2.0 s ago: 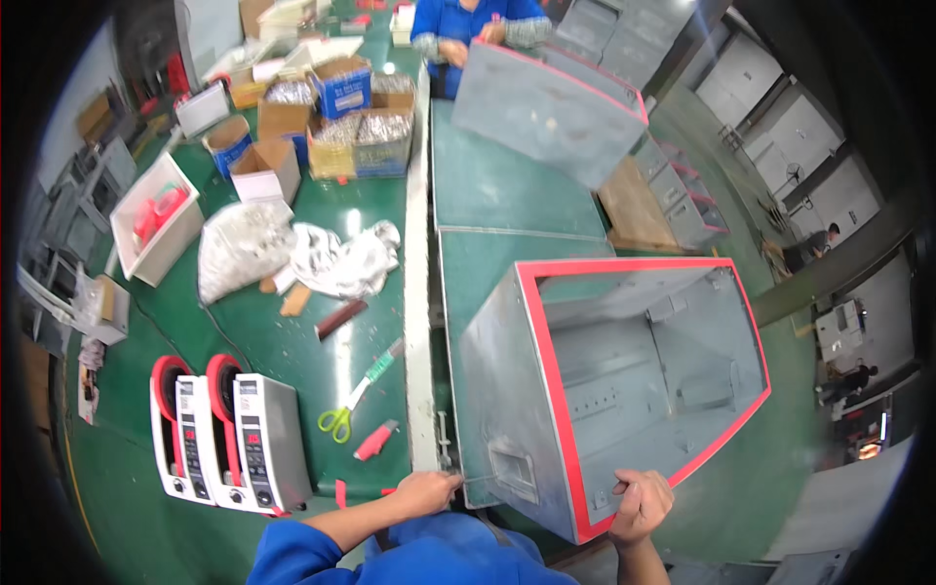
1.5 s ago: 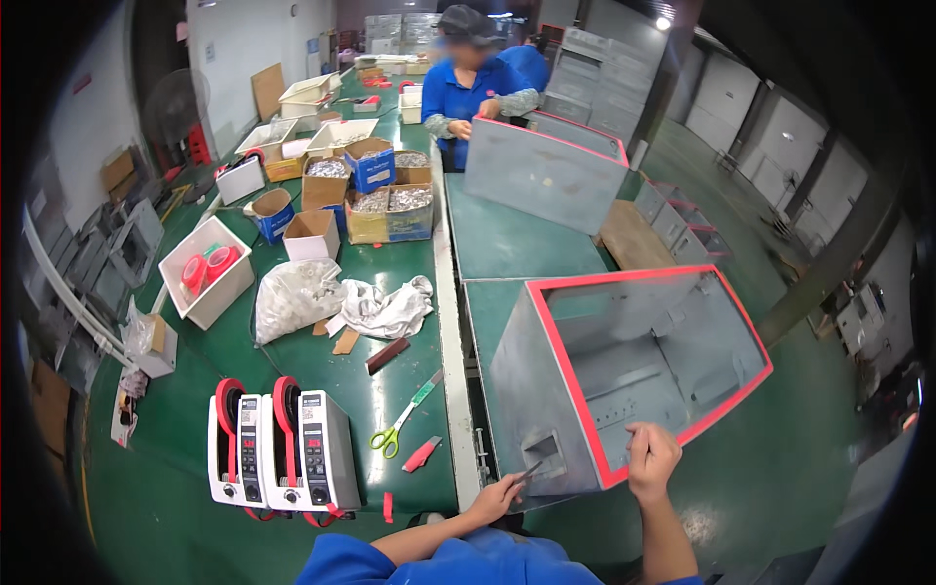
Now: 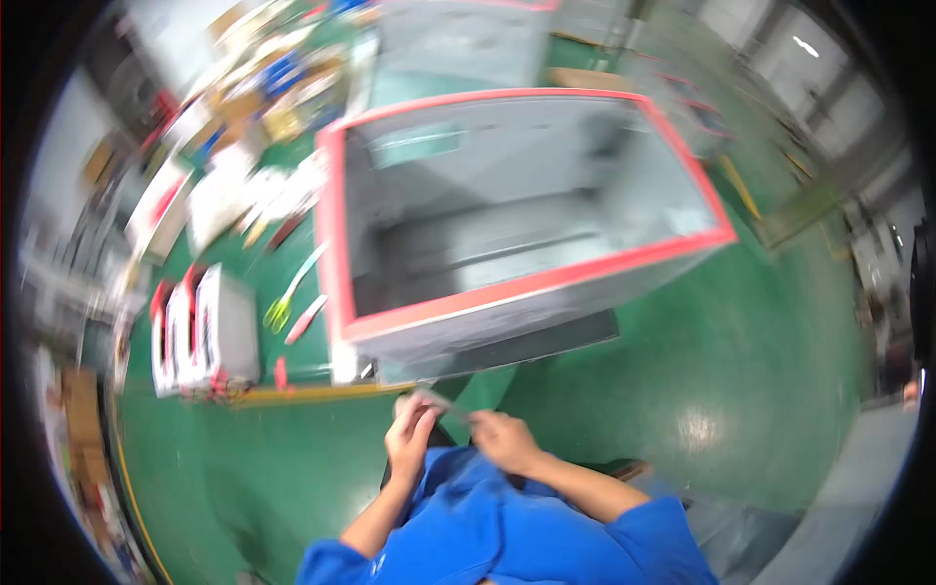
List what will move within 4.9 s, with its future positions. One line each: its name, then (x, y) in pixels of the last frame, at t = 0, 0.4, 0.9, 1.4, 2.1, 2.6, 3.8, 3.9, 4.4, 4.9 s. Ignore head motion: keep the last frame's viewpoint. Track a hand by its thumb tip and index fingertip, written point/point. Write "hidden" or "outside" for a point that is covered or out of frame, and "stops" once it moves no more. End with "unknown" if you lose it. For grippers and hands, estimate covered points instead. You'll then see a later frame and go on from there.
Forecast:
gray metal box with red-taped rim: (512, 227) (512, 227) (512, 227) (512, 227) (512, 227) (512, 227) (513, 243) stops
metal file with red handle: (456, 411) (496, 406) (447, 416) (564, 387) (669, 332) (677, 248) (655, 127) (657, 129) stops
scraper blade with red grip: (306, 319) (306, 319) (398, 363) (514, 406) (684, 360) (715, 284) (652, 252) (647, 252) (640, 249) (641, 245)
left hand: (423, 411)/(423, 391) (315, 369)/(312, 360) (297, 321)/(298, 310) (502, 404)/(506, 397) (666, 357)/(667, 360) (686, 269)/(689, 275) (666, 150)/(649, 136) stops
right hand: (475, 429)/(468, 416) (503, 424)/(499, 417) (455, 430)/(455, 424) (555, 416)/(551, 398) (676, 373)/(668, 359) (706, 298)/(697, 289) (646, 262)/(639, 260) (643, 264)/(637, 259) (636, 261)/(630, 252) (636, 256)/(628, 247)

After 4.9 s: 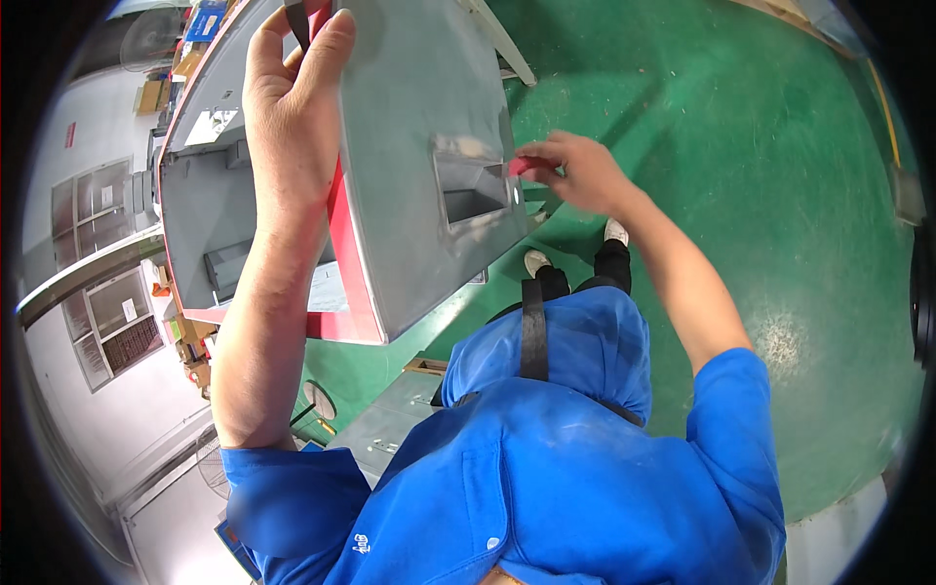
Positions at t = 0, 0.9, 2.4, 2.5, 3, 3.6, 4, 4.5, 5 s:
gray metal box with red-taped rim: (358, 164) (359, 161) (368, 146) (369, 145) (374, 145) (373, 152) (378, 137) (379, 145) (379, 147)
metal file with red handle: (298, 25) (300, 29) (308, 38) (309, 41) (313, 44) (315, 43) (316, 43) (319, 50) (317, 52)
right hand: (528, 176)/(518, 158) (529, 161)/(528, 149) (525, 160)/(533, 151) (529, 160)/(537, 149) (521, 161)/(526, 150) (519, 161)/(530, 150) stops

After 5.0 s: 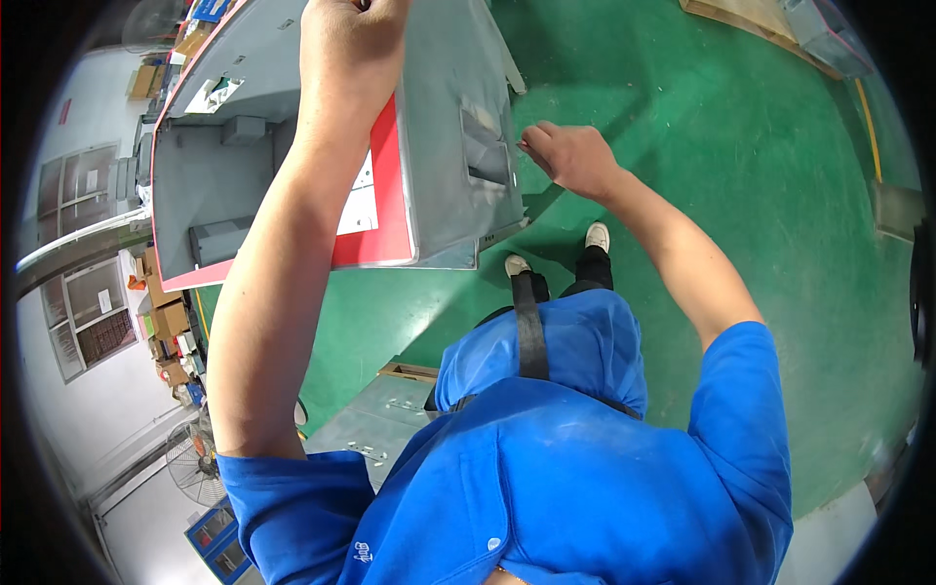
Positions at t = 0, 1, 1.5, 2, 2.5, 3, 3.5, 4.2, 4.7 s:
gray metal box with red-taped rim: (377, 132) (380, 119) (381, 106) (381, 114) (382, 112) (383, 115) (382, 116) stops
metal file with red handle: (363, 4) outside outside outside outside outside outside stops
right hand: (524, 149)/(536, 141) (523, 144)/(535, 137) (525, 145)/(530, 138) (527, 148)/(520, 134) (526, 147)/(519, 137) (526, 145)/(512, 131) (529, 143)/(516, 127) (522, 148)/(512, 134) (522, 148)/(510, 133)

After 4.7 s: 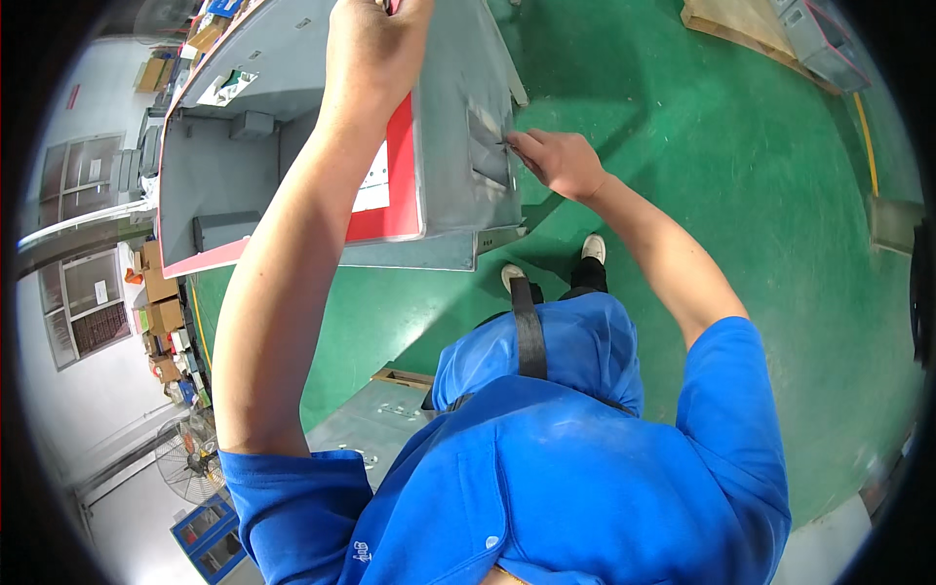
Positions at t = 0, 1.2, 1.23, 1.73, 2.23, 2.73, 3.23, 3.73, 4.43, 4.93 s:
gray metal box with red-taped rim: (392, 121) (387, 115) (389, 116) (391, 113) (390, 118) (388, 119) (386, 112) (383, 108) (394, 63) (394, 63)
metal file with red handle: (388, 6) (380, 0) (384, 3) outside (389, 3) (383, 4) outside outside outside outside
scraper blade with red grip: (510, 145) (509, 142) (510, 148) (509, 143) (513, 144) (506, 143) (521, 151) (512, 163) (602, 72) outside
right hand: (521, 155)/(510, 140) (519, 152)/(513, 143) (519, 153)/(514, 144) (522, 154)/(514, 143) (521, 153)/(516, 142) (513, 152)/(514, 142) (530, 149)/(525, 142) (533, 174)/(529, 164) (599, 44)/(570, 43) outside

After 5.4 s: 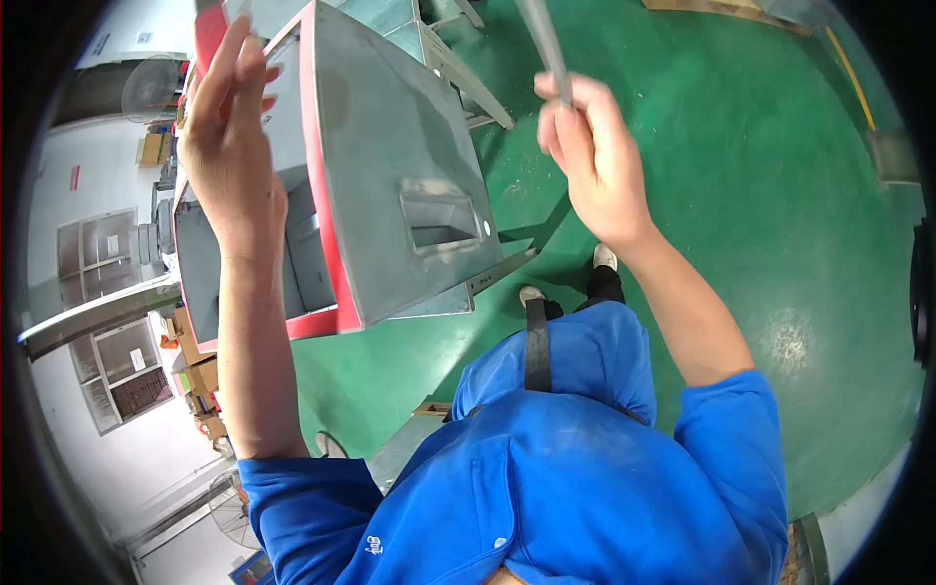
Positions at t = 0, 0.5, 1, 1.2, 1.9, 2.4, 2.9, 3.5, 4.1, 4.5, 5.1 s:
gray metal box with red-taped rim: (336, 183) (358, 167) (353, 171) (346, 174) (347, 186) (345, 188) (343, 192) (340, 189) (336, 194) (341, 194) (333, 202)
metal file with red handle: (556, 70) (520, 209) (504, 182) (508, 178) (500, 183) (505, 184) (509, 180) (516, 183) (526, 185) (532, 181) (499, 226)
scraper blade with red grip: (211, 37) (272, 78) (273, 74) (270, 74) (268, 70) (274, 69) (277, 72) (279, 68) (278, 77) (280, 74) (285, 81)
left hand: (272, 50)/(267, 27) (334, 86)/(296, 66) (331, 93)/(299, 59) (333, 94)/(300, 61) (329, 95)/(297, 58) (328, 93)/(299, 51) (327, 95)/(303, 52) (329, 92)/(307, 50) (327, 95)/(310, 51) stops
right hand: (550, 122)/(536, 100) (540, 215)/(525, 206) (529, 181)/(512, 175) (527, 181)/(514, 177) (530, 184)/(519, 179) (536, 186)/(518, 182) (535, 181)/(520, 178) (541, 184)/(525, 180) (551, 191)/(528, 181) (554, 193)/(523, 170) (507, 237)/(504, 233)

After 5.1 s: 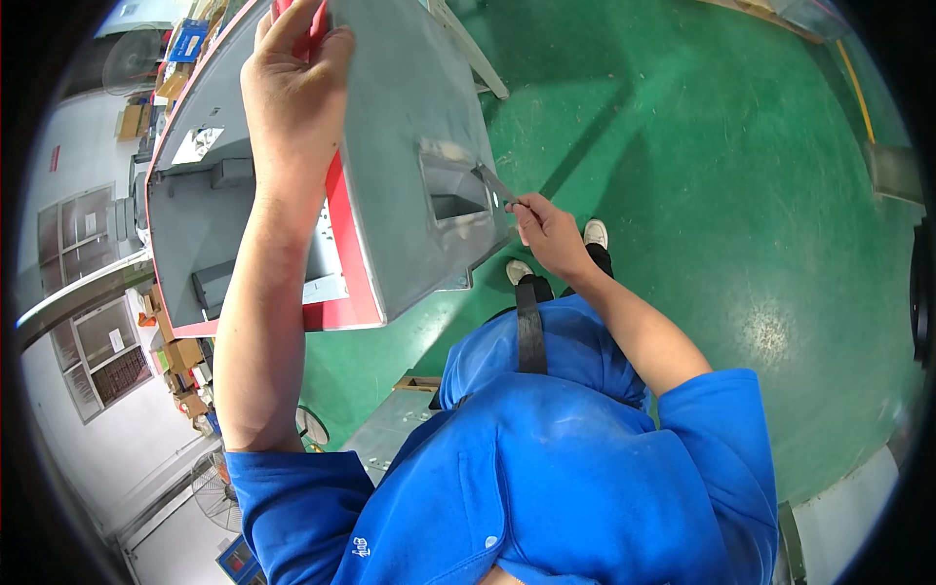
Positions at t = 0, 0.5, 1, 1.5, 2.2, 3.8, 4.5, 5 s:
gray metal box with red-taped rim: (344, 161) (343, 172) (350, 176) (352, 172) (350, 177) (351, 182) (349, 174) (354, 180)
metal file with red handle: (509, 199) (538, 237) (546, 146) (499, 161) (504, 181) (511, 247) (513, 232) (509, 211)
scraper blade with red grip: (287, 15) (324, 29) (334, 29) (338, 32) hidden (328, 34) (329, 32) (335, 35)
right hand: (518, 211)/(513, 207) (517, 199)/(488, 188) (499, 157)/(496, 163) (473, 181)/(475, 167) (486, 189)/(482, 181) (494, 217)/(478, 202) (492, 207)/(479, 194) (488, 198)/(478, 186)

